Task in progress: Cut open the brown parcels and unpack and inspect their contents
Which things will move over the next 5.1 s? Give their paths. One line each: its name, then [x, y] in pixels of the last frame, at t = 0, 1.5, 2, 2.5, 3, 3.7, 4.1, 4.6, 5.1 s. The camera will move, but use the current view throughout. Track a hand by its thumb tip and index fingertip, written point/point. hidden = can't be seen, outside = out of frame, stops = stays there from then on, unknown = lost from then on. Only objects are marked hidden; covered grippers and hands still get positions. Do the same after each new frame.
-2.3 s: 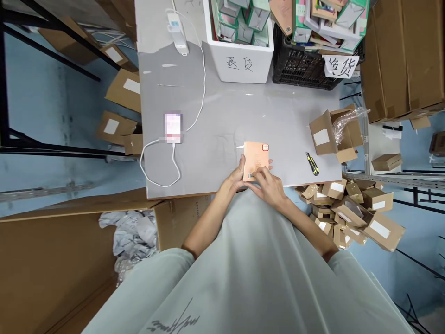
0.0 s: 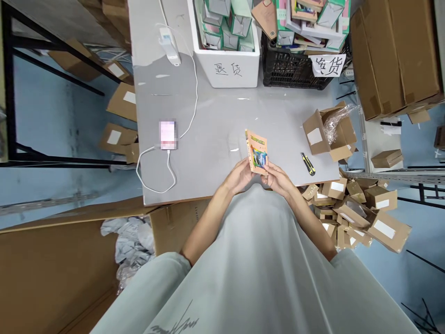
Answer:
small orange booklet: [257, 152] [292, 66] outside outside outside hidden hidden hidden hidden
open cardboard box with clear plastic wrap: [330, 133] [330, 133] [330, 133] [330, 133] [328, 132] [379, 197] [392, 235] [421, 251] [440, 233]
left hand: [252, 157]/[259, 158] [302, 67]/[293, 70] [299, 6]/outside [310, 125]/[298, 121] [320, 141]/[315, 142] [360, 193]/[354, 188] [385, 229]/[375, 220] [413, 244]/[406, 236] [435, 225]/[428, 217]
right hand: [263, 165]/[259, 166] [315, 64]/[305, 77] [322, 16]/[323, 17] [352, 123]/[347, 125] [338, 138]/[334, 136] [377, 220]/[371, 212] [386, 251]/[373, 241] [416, 264]/[402, 254] unknown

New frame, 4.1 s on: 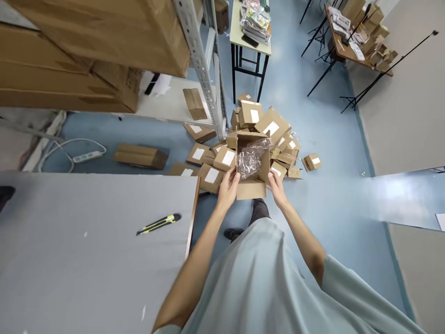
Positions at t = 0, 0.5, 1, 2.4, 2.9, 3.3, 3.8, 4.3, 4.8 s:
open cardboard box with clear plastic wrap: [251, 162] [309, 84] [301, 54] hidden hidden hidden hidden hidden hidden
left hand: [241, 172]/[239, 167] [277, 126]/[272, 125] [266, 91]/[261, 91] outside outside outside outside outside outside
right hand: [269, 173]/[266, 171] [296, 129]/[290, 132] unknown

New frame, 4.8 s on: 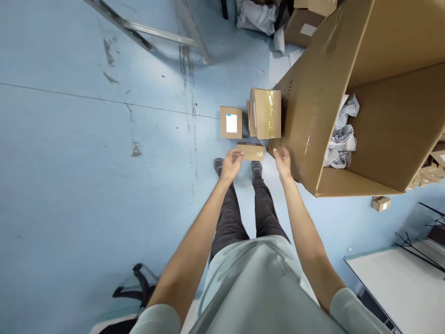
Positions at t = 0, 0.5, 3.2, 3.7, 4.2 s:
oblong brown parcel with yellow tape: [266, 113] [256, 111] [216, 130] [241, 167] outside
left hand: [242, 153]/[241, 152] [255, 131]/[248, 119] [228, 143]/[207, 143] [235, 190]/[207, 155] outside/[432, 237]
right hand: [273, 148]/[281, 145] [259, 134]/[262, 133] [225, 153]/[227, 142] unknown

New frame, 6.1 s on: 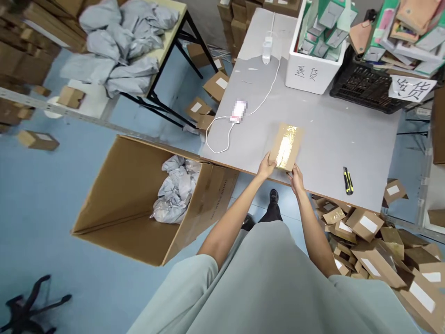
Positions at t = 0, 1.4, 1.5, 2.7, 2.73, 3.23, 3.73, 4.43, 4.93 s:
oblong brown parcel with yellow tape: [286, 148] [279, 167] stops
square brown parcel with white label: [133, 179] [133, 179] [133, 179] [133, 179] [133, 179] [133, 179] [104, 184] outside outside
right hand: [295, 164]/[290, 161] outside/[44, 329] outside/[17, 332] [22, 235]/[41, 230] [31, 231]/[49, 226] [120, 196]/[129, 197] [103, 197]/[119, 196] outside outside

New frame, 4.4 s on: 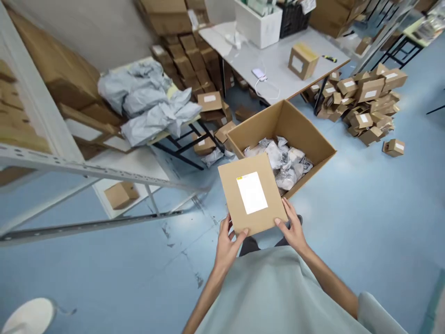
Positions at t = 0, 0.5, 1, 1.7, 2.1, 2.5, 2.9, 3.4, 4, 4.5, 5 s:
oblong brown parcel with yellow tape: [303, 60] [303, 60] [303, 60] [303, 60] [303, 60] [303, 60] [292, 51] [288, 35] [290, 43] [299, 53] [308, 36]
square brown parcel with white label: [252, 194] [378, 157] [382, 96] [348, 49] [317, 40] [309, 40] [305, 36] [297, 30] [290, 20] stops
left hand: [245, 229]/[234, 213] [354, 182]/[343, 177] [361, 122]/[355, 122] [341, 71]/[336, 75] [316, 62]/[314, 64] [300, 63]/[291, 71] [301, 52]/[291, 61] [295, 40]/[283, 42] [298, 53]/[284, 47] [304, 55]/[288, 60] [310, 40]/[297, 42]
right hand: [276, 220]/[279, 201] [380, 184]/[376, 172] [388, 119]/[387, 113] [357, 59]/[354, 56] [321, 54]/[318, 49] [316, 49]/[315, 49] [313, 42]/[310, 45] [304, 31]/[304, 35] [313, 28]/[309, 29] [306, 42]/[303, 49] [317, 27]/[313, 36]

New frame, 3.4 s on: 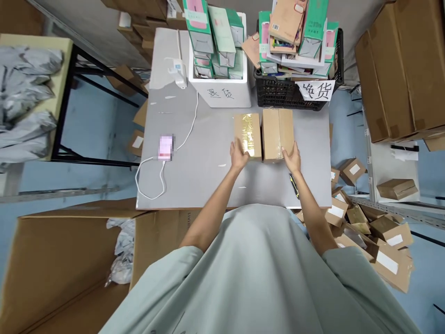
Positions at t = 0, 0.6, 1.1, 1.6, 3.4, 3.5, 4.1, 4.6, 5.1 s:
oblong brown parcel with yellow tape: [248, 136] [238, 153] [229, 183] [271, 165] [224, 181] [223, 180] [224, 178] [225, 182] [228, 180]
square brown parcel with white label: [278, 134] [277, 113] stops
left hand: [255, 151]/[242, 138] [237, 177]/[228, 152] [217, 202]/[215, 176] [256, 181]/[254, 156] [210, 203]/[211, 186] [204, 198]/[206, 184] [202, 179]/[205, 176] [210, 196]/[211, 190] [210, 188]/[210, 183]
right hand: [282, 147]/[295, 142] [272, 170]/[279, 159] [243, 183]/[253, 175] [287, 170]/[292, 164] [231, 198]/[242, 187] [233, 196]/[244, 186] [244, 176]/[249, 174] [233, 197]/[246, 182] [244, 178]/[249, 176]

